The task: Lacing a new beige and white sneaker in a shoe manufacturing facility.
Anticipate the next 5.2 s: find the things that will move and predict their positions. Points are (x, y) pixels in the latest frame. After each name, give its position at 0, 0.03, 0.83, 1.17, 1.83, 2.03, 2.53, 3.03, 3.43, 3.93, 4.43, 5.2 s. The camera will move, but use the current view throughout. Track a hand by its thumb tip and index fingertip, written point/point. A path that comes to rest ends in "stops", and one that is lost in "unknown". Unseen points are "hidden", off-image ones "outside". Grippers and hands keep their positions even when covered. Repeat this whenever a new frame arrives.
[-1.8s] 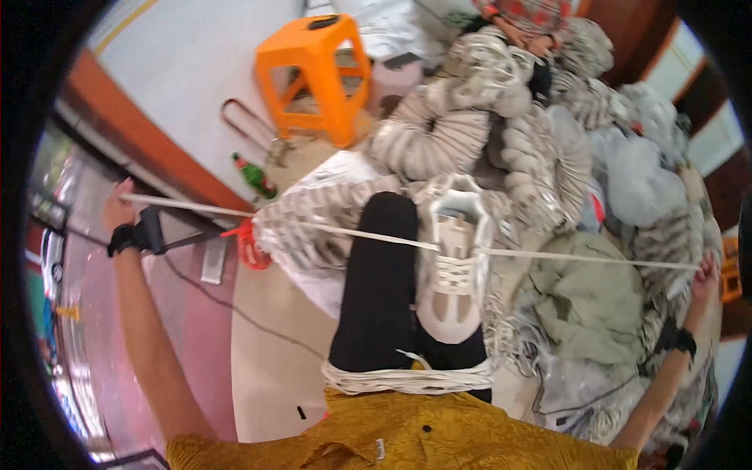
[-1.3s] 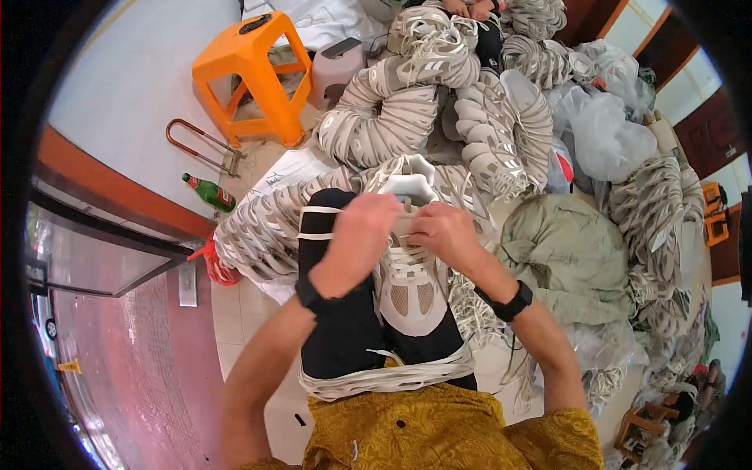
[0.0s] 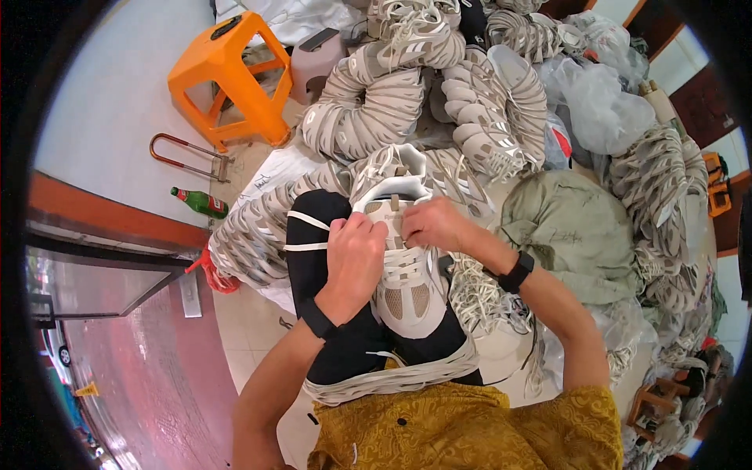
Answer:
left hand: (381, 240)/(381, 239) (381, 240)/(381, 238) (385, 246)/(385, 241) (386, 244)/(386, 237) (385, 241)/(392, 225) (384, 240)/(390, 223) (386, 235)/(391, 227) (378, 243)/(382, 233) (378, 243)/(378, 237) (381, 240)/(382, 236) stops
right hand: (411, 241)/(415, 237) (410, 243)/(413, 239) (404, 238)/(404, 233) (411, 240)/(409, 235) (410, 234)/(406, 221) (408, 230)/(400, 218) (404, 234)/(392, 219) (394, 240)/(377, 220) (393, 235)/(394, 223) (403, 234)/(401, 223) (417, 236)/(415, 228) (411, 240)/(414, 238)

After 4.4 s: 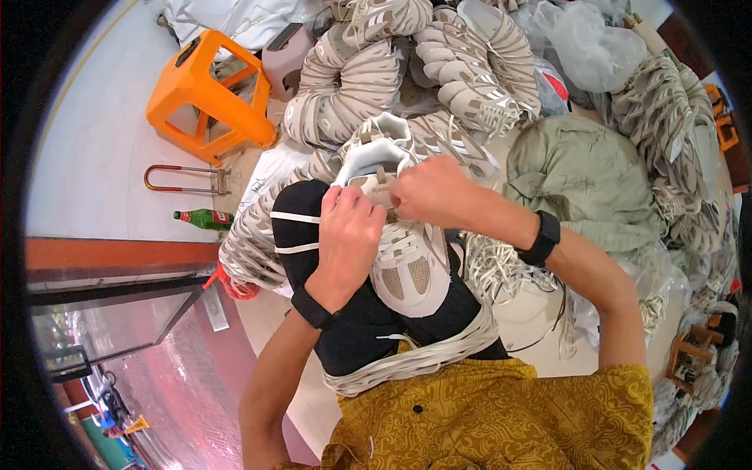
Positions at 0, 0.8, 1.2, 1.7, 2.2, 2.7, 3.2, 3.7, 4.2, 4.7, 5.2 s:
flat cream shoelace: (397, 240) (395, 241) (395, 240) (388, 236) (391, 239) (393, 240) (385, 225) (383, 225) (380, 228) (399, 229) (399, 226)
left hand: (375, 220)/(375, 215) (373, 217)/(373, 216) (374, 214)/(375, 213) (366, 214)/(365, 215) (370, 216)/(370, 215) (371, 215)/(371, 212) (175, 248)/(172, 247) (152, 303)/(149, 301) (308, 237)/(312, 220) (388, 218)/(392, 209) (383, 217)/(381, 213)
right hand: (407, 207)/(405, 200) (403, 213)/(407, 210) (399, 223)/(403, 216) (404, 210)/(407, 209) (396, 220)/(400, 222) (406, 204)/(409, 200) (483, 129)/(484, 124) (463, 110)/(463, 105) (414, 99)/(415, 94) (396, 184)/(391, 169) (412, 180)/(412, 174)

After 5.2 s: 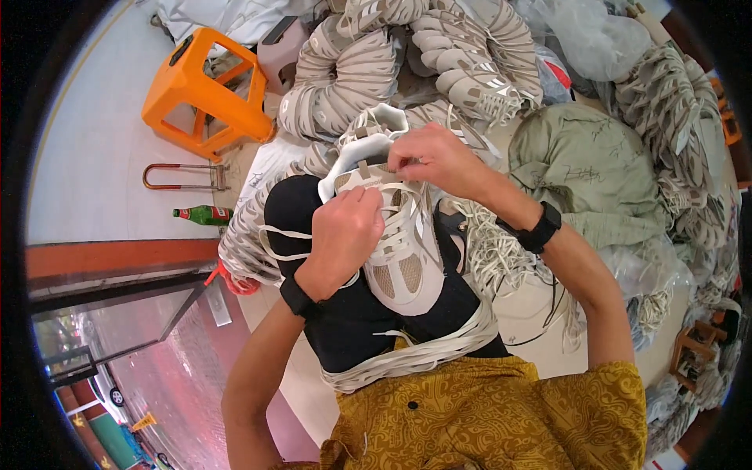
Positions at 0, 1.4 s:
right hand: (405, 173)/(405, 166) (400, 201)/(393, 192)

